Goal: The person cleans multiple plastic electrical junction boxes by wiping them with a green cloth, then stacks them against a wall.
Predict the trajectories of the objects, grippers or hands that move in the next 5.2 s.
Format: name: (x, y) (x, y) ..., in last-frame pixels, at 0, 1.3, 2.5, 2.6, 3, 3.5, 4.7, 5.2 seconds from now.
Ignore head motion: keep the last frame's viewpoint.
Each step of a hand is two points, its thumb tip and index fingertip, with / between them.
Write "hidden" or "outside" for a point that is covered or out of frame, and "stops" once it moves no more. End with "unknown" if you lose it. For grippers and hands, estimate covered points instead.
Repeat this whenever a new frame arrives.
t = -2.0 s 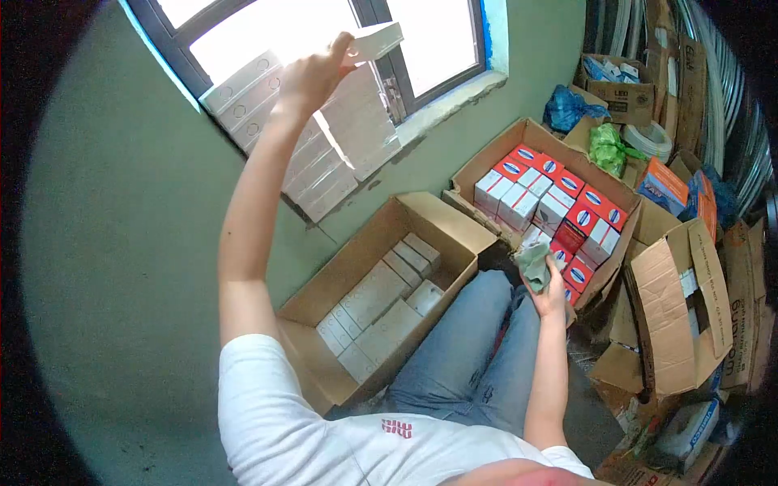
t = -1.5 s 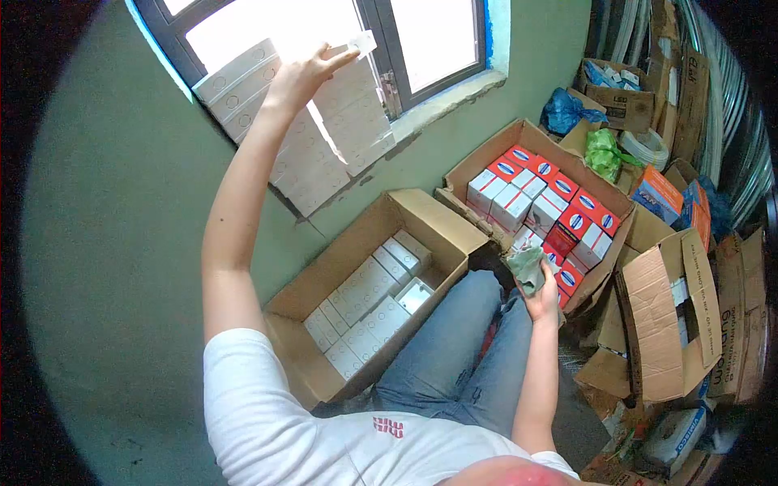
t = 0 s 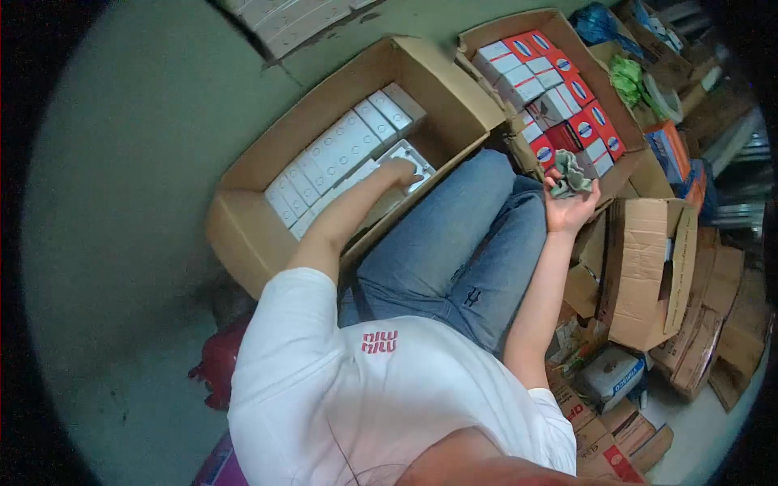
white plastic junction box: (407, 165) (607, 91) (577, 95) (580, 96) (579, 94) (574, 94) (578, 96) (579, 85)
green cloth: (568, 175) (621, 111) (591, 86) (592, 89) (587, 86) (577, 85) (590, 86) (590, 83)
left hand: (413, 182)/(408, 176) (600, 84)/(603, 85) (570, 63)/(571, 83) (573, 67)/(571, 87) (571, 59)/(569, 84) (571, 62)/(570, 85) (575, 73)/(583, 87) (558, 55)/(562, 81)
right hand: (594, 179)/(579, 163) (609, 124)/(626, 119) (588, 98)/(594, 89) (590, 97)/(594, 90) (588, 99)/(590, 88) (581, 98)/(581, 85) (598, 103)/(599, 89) (592, 96)/(595, 87)

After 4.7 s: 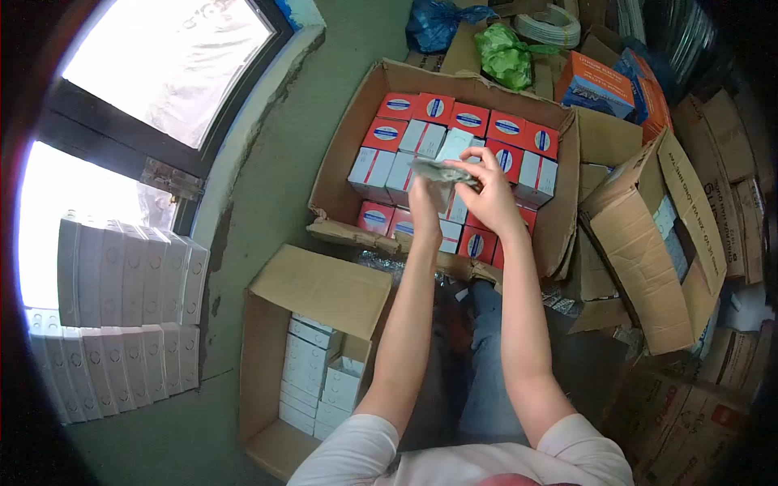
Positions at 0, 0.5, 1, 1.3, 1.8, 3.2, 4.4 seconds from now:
white plastic junction box: (440, 192) (425, 189) (435, 185) (430, 184) (453, 170) (436, 179) (453, 174)
green cloth: (440, 173) (437, 168) (460, 157) (449, 156) (494, 140) (464, 153) (483, 151)
left hand: (416, 168)/(439, 170) (375, 178)/(407, 199) (378, 174)/(409, 202) (363, 187)/(398, 207) (397, 158)/(417, 182) (380, 176)/(403, 203) (426, 173)/(439, 174)
right hand: (464, 183)/(454, 162) (450, 183)/(447, 166) (469, 179)/(466, 159) (467, 176)/(464, 157) (500, 159)/(498, 144) (473, 175)/(469, 155) (493, 167)/(488, 151)

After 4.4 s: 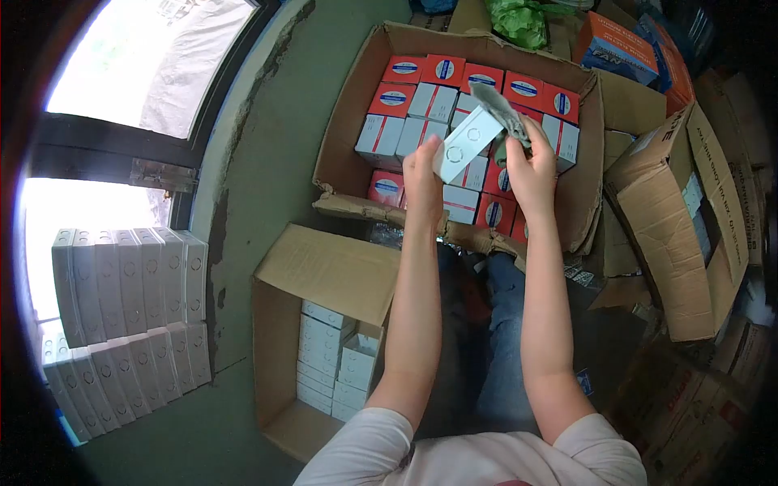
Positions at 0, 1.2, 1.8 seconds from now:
white plastic junction box: (468, 142) (446, 142) (447, 143)
green cloth: (501, 115) (425, 166) (438, 140)
left hand: (437, 141)/(452, 142) (386, 138)/(419, 168) (405, 132)/(433, 129)
right hand: (513, 134)/(507, 115) (450, 182)/(425, 153) (446, 159)/(444, 130)

